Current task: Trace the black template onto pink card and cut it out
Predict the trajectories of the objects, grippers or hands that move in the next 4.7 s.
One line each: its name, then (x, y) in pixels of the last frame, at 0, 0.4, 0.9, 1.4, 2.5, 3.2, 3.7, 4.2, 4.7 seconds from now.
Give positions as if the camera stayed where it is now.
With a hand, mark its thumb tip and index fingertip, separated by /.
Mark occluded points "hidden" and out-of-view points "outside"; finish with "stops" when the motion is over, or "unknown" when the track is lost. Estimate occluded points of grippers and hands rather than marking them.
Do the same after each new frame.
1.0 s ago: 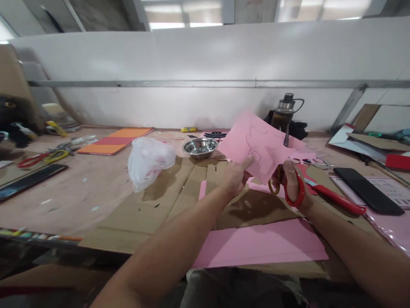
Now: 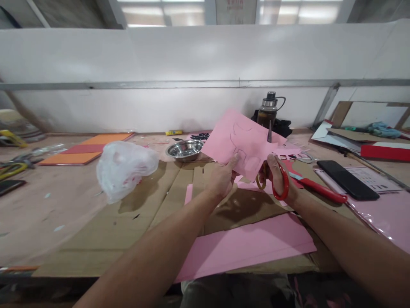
red-handled scissors: (271, 165) (272, 165) (273, 165) (272, 165) (273, 165) (273, 165) (273, 166) (273, 165) (283, 155)
left hand: (242, 155)/(240, 151) (243, 156)/(241, 150) (244, 156)/(240, 149) (244, 157)/(241, 152) (246, 158)/(242, 156) (244, 156)/(241, 151) (243, 156)/(241, 150) (239, 153)/(235, 147) (232, 153)/(231, 149)
right hand: (270, 157)/(265, 176) (272, 155)/(265, 174) (272, 154)/(263, 173) (271, 155)/(265, 175) (273, 154)/(266, 176) (274, 153)/(266, 175) (278, 153)/(268, 175) (274, 153)/(268, 171) (277, 145)/(269, 149)

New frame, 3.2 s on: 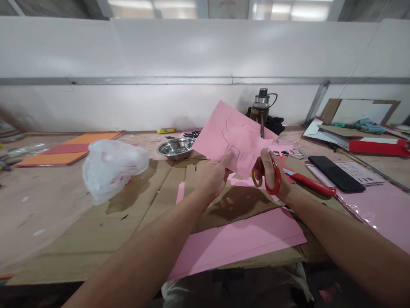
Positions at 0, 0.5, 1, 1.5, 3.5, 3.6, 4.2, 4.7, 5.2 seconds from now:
pink card with traced outline: (231, 139) (231, 139) (229, 137) (227, 137) (218, 128) (216, 127) (215, 137) (215, 142) hidden
red-handled scissors: (264, 160) (264, 160) (264, 160) (274, 149) (256, 166) (256, 166) (259, 164) (260, 166) (259, 159)
left hand: (236, 152)/(233, 147) (235, 152)/(233, 146) (231, 149)/(227, 143) (223, 149)/(222, 145) (221, 143)/(226, 135) (221, 143)/(226, 135) (221, 146)/(223, 140) (221, 152)/(222, 148) unknown
right hand: (265, 148)/(258, 170) (268, 146)/(260, 170) (265, 147)/(260, 166) (268, 139)/(261, 144) (244, 160)/(243, 161) (244, 160)/(242, 161) (246, 162)/(249, 160) (248, 162)/(248, 161) (251, 154)/(251, 167)

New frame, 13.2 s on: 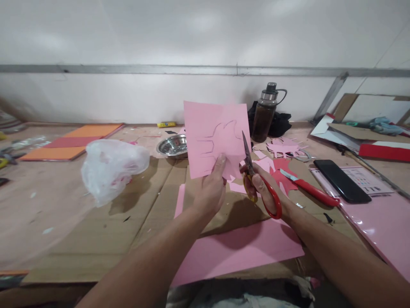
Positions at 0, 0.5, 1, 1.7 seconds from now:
left hand: (223, 154)/(221, 144) (228, 156)/(227, 150) (228, 161)/(230, 156) unknown
right hand: (251, 176)/(240, 174) (252, 175)/(242, 177) (252, 175)/(244, 178) (254, 174)/(248, 180)

